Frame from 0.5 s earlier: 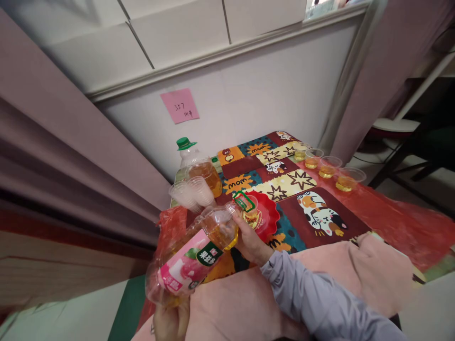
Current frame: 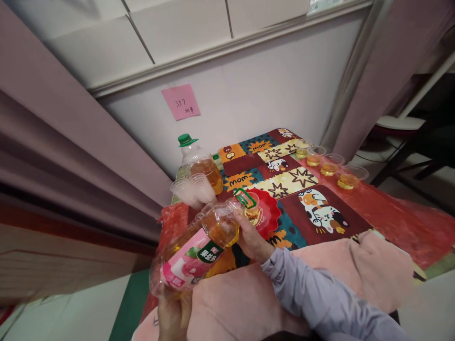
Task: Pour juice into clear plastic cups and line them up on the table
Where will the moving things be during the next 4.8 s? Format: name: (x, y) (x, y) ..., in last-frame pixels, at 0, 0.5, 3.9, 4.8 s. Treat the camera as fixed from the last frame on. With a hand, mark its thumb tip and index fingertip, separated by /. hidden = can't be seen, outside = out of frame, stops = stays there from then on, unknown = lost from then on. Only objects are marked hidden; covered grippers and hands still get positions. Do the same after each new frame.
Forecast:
juice bottle with pink label: (199, 249) (198, 251) (182, 251) (190, 254)
clear plastic cup: (251, 209) (251, 209) (366, 190) (373, 194)
right hand: (232, 210)/(224, 207) (226, 217)/(219, 209) (348, 174)/(371, 158) (202, 190)/(206, 195)

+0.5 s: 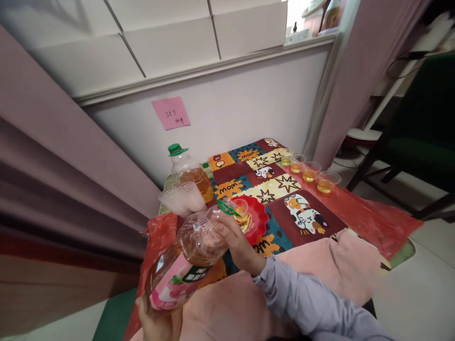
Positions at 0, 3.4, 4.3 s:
juice bottle with pink label: (188, 260) (171, 263) (179, 265)
clear plastic cup: (241, 215) (341, 194) (346, 197)
right hand: (216, 224)/(209, 217) (324, 179)/(341, 166) (192, 200)/(196, 205)

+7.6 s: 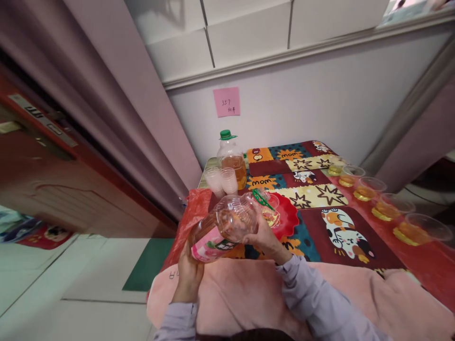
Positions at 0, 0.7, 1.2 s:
right hand: (244, 239)/(244, 198) (245, 231)/(244, 198) (245, 224)/(244, 200)

